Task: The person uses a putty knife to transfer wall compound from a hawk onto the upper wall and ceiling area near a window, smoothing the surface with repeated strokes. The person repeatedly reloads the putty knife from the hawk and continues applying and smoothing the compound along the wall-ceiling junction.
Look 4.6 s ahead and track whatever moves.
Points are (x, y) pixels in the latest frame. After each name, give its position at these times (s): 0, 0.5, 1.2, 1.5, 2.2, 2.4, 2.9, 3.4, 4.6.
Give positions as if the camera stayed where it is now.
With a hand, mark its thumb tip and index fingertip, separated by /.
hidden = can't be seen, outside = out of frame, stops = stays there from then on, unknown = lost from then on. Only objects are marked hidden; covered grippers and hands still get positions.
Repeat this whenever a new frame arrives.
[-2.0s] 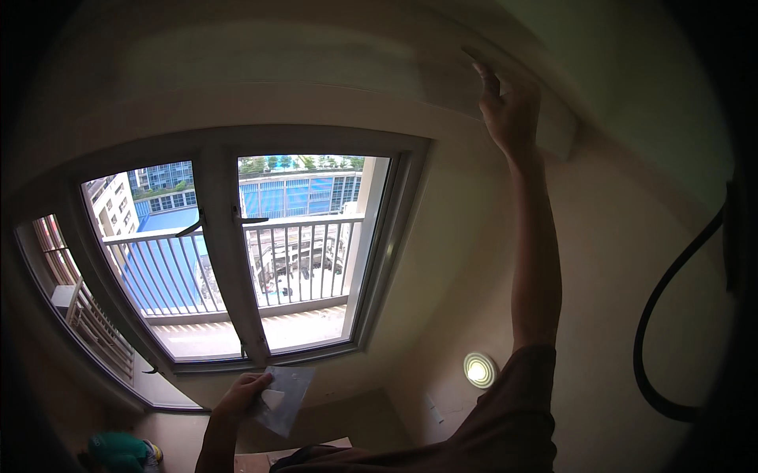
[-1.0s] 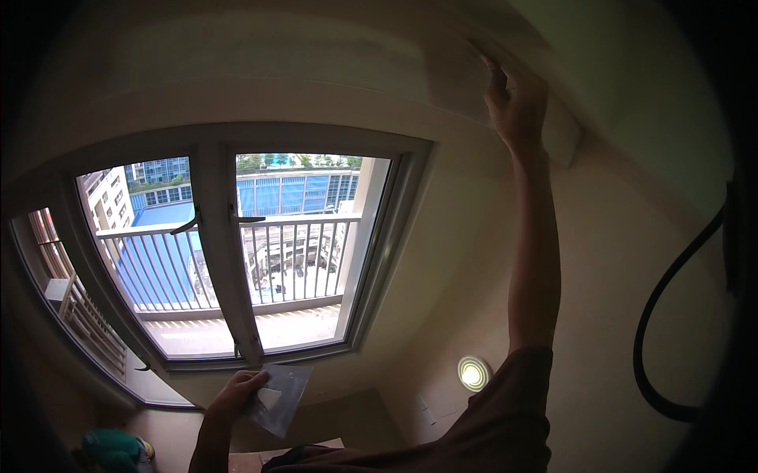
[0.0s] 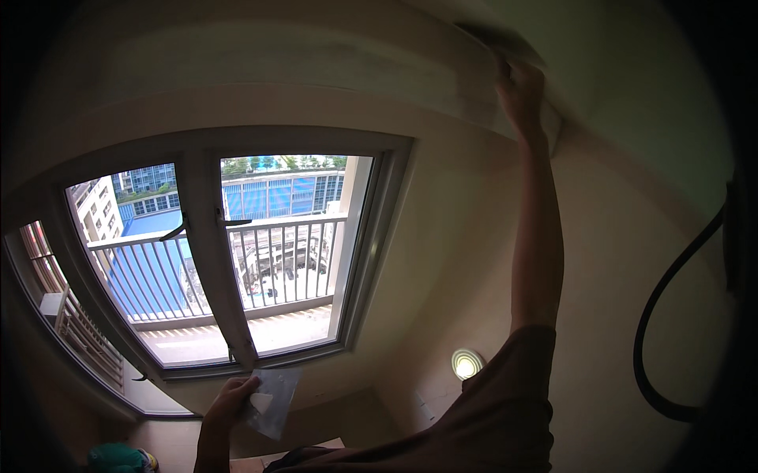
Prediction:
flat steel putty scraper: (497, 41) (469, 73) (466, 83) (495, 43) (465, 62) (477, 61) (461, 73) (512, 54) (477, 94)
flat steel plate (putty hawk): (269, 401) (277, 398) (281, 406) (282, 407) (286, 401) (285, 400) (279, 402) (276, 400) (284, 394)
left hand: (255, 378)/(265, 386) (261, 374)/(271, 385) (265, 384)/(276, 393) (265, 386)/(275, 394) (268, 379)/(279, 387) (268, 380)/(278, 389) (263, 381)/(273, 389) (261, 378)/(271, 385) (270, 372)/(279, 382)
right hand: (497, 57)/(494, 48) (477, 95)/(469, 77) (479, 99)/(474, 88) (495, 68)/(485, 51) (468, 87)/(459, 61) (484, 86)/(478, 65) (476, 97)/(465, 81) (512, 75)/(505, 56) (485, 113)/(480, 98)

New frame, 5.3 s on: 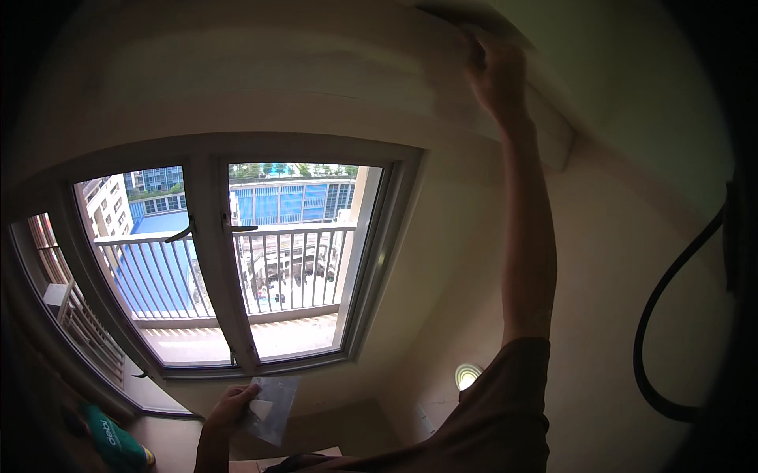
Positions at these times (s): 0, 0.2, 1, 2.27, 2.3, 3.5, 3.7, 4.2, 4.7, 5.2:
flat steel putty scraper: (467, 21) (458, 19) (461, 24) (245, 384) (244, 387) (266, 395) (263, 385) (235, 234) outside outside
flat steel plate (putty hawk): (269, 408) (268, 404) (261, 397) (232, 401) (233, 403) (253, 424) (248, 419) (209, 393) (209, 376) (191, 375)
left hand: (254, 385)/(264, 394) (252, 382)/(262, 392) (247, 375)/(257, 384) (209, 361)/(218, 371) (211, 362)/(220, 369) (251, 387)/(252, 400) (246, 384)/(249, 398) (196, 371)/(204, 384) (193, 351)/(204, 363) (175, 351)/(186, 362)
right hand: (472, 43)/(464, 30) (464, 37)/(455, 24) (460, 57)/(452, 48) (271, 364)/(248, 373) (269, 367)/(247, 376) (263, 382)/(260, 372) (247, 379)/(251, 368) (239, 211)/(236, 215) outside outside

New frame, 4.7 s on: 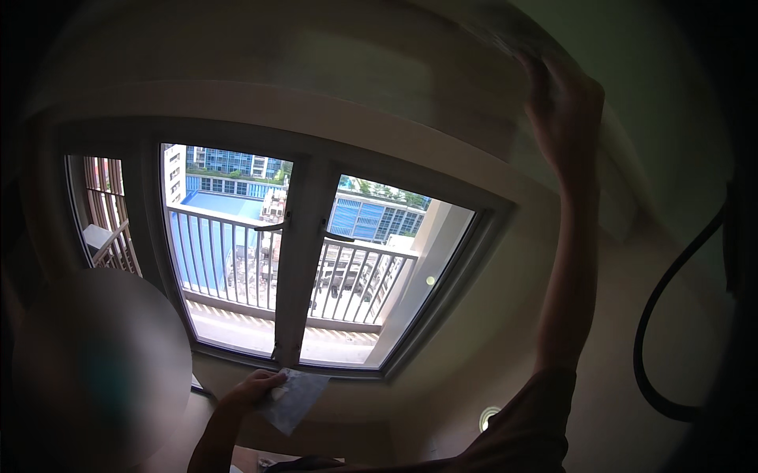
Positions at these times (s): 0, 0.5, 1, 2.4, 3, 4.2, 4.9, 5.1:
flat steel putty scraper: (521, 35) (487, 23) (489, 37) (457, 44) (455, 2) (428, 1) outside outside
flat steel plate (putty hawk): (293, 399) (271, 393) (270, 388) (259, 382) (251, 385) (236, 382) (230, 376) (228, 375)
left hand: (281, 372)/(289, 385) (260, 367)/(268, 379) (260, 363)/(267, 375) (249, 358)/(258, 370) (240, 361)/(248, 371) (225, 357)/(235, 369) (218, 352)/(228, 361) (216, 351)/(226, 361)
right hand: (531, 62)/(525, 50) (501, 39)/(492, 26) (498, 69)/(480, 43) (464, 79)/(447, 42) (462, 32)/(447, 11) (437, 34)/(415, 12) (419, 5)/outside (418, 14)/outside

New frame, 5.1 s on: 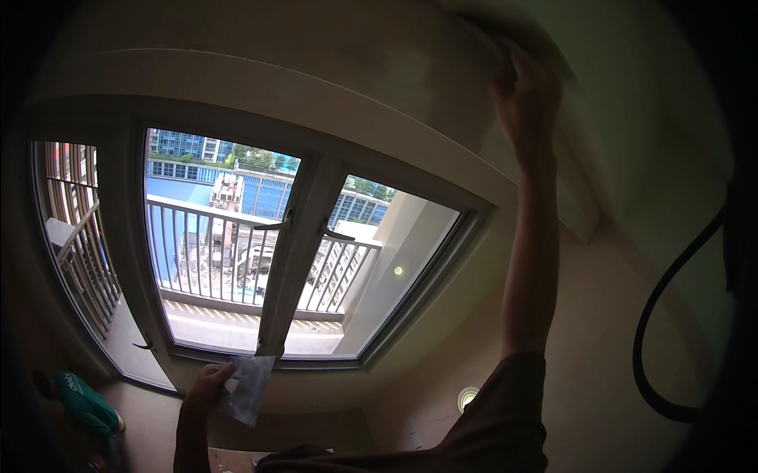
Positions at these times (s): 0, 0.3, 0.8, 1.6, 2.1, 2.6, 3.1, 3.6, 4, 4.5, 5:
flat steel putty scraper: (507, 33) (483, 57) (495, 68) (469, 143) (477, 220) (489, 260) (492, 10) (478, 6) (458, 25) (470, 17) (410, 110)
flat steel plate (putty hawk): (246, 388) (248, 385) (251, 383) (254, 393) (283, 390) (318, 381) (284, 407) (266, 399) (259, 385) stops
left hand: (230, 364)/(241, 374) (233, 362)/(242, 372) (236, 360)/(246, 369) (236, 369)/(246, 378) (260, 355)/(271, 365) (300, 345)/(306, 353) (265, 380)/(273, 383) (245, 368)/(258, 375) (240, 355)/(252, 365) (238, 348)/(249, 358) (236, 353)/(246, 364)
right hand: (504, 66)/(498, 39) (479, 92)/(475, 56) (502, 96)/(495, 71) (480, 180)/(487, 145) (509, 211)/(496, 193) (512, 270)/(521, 258) (505, 21)/(501, 14) (489, 23)/(481, 4) (455, 58)/(449, 25) (470, 46)/(458, 24) (420, 142)/(405, 103)

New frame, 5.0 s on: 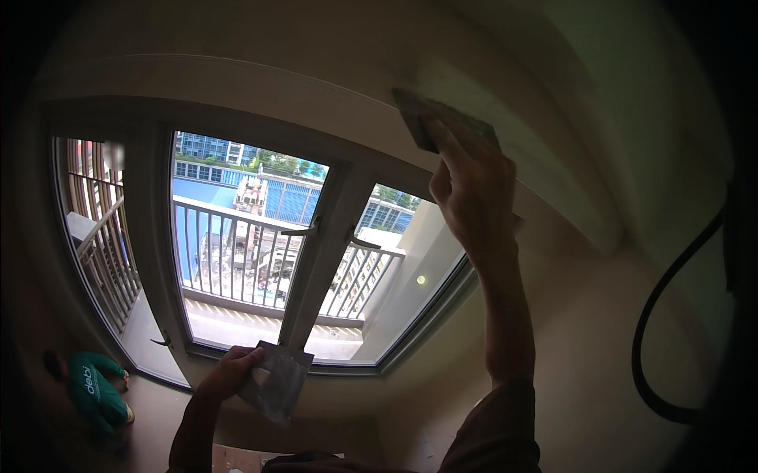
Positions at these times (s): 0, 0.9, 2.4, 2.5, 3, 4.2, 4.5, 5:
flat steel putty scraper: (441, 123) (347, 402) (388, 414) (388, 415) (497, 295) (478, 4) (457, 30) outside
flat steel plate (putty hawk): (277, 381) (323, 413) (346, 440) (342, 438) (334, 431) (274, 411) (268, 407) (266, 409)
left hand: (260, 351)/(270, 362) (325, 373)/(314, 373) (350, 413)/(351, 415) (347, 414)/(347, 415) (322, 412)/(326, 427) (261, 386)/(269, 400) (257, 383)/(264, 397) (251, 381)/(257, 397)
right hand: (450, 153)/(437, 117) (384, 385)/(356, 396) (378, 416)/(360, 401) (377, 418)/(359, 404) (529, 278)/(514, 259) (487, 42)/(472, 10) (465, 65)/(447, 32) (480, 16)/outside

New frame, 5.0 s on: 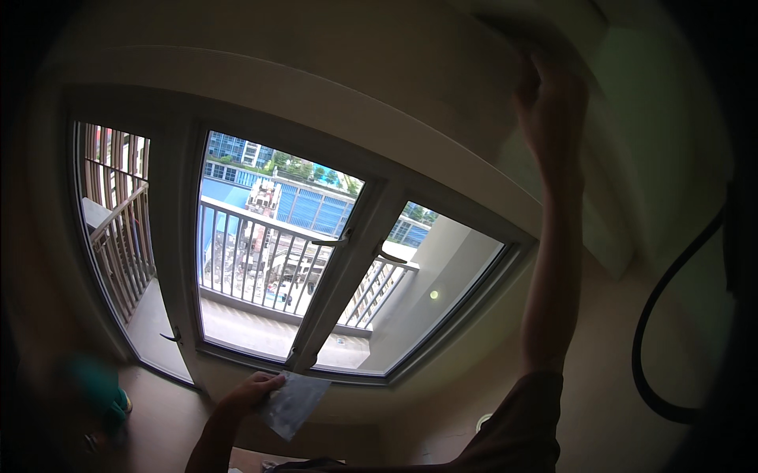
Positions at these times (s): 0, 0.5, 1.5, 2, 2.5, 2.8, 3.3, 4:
flat steel putty scraper: (527, 35) (486, 83) (553, 70) (509, 130) (495, 7) (463, 46) (495, 19) outside
flat steel plate (putty hawk): (294, 403) (293, 401) (284, 409) (288, 408) (286, 411) (282, 409) (275, 409) (276, 412)
left hand: (281, 376)/(285, 392) (282, 376)/(288, 391) (270, 382)/(278, 395) (273, 382)/(280, 395) (270, 386)/(279, 398) (266, 386)/(274, 398) (259, 386)/(268, 398) (258, 390)/(269, 403)
right hand: (527, 69)/(518, 46) (481, 122)/(473, 85) (551, 95)/(545, 75) (515, 131)/(509, 117) (493, 37)/(487, 17) (462, 80)/(453, 46) (489, 50)/(477, 24) outside

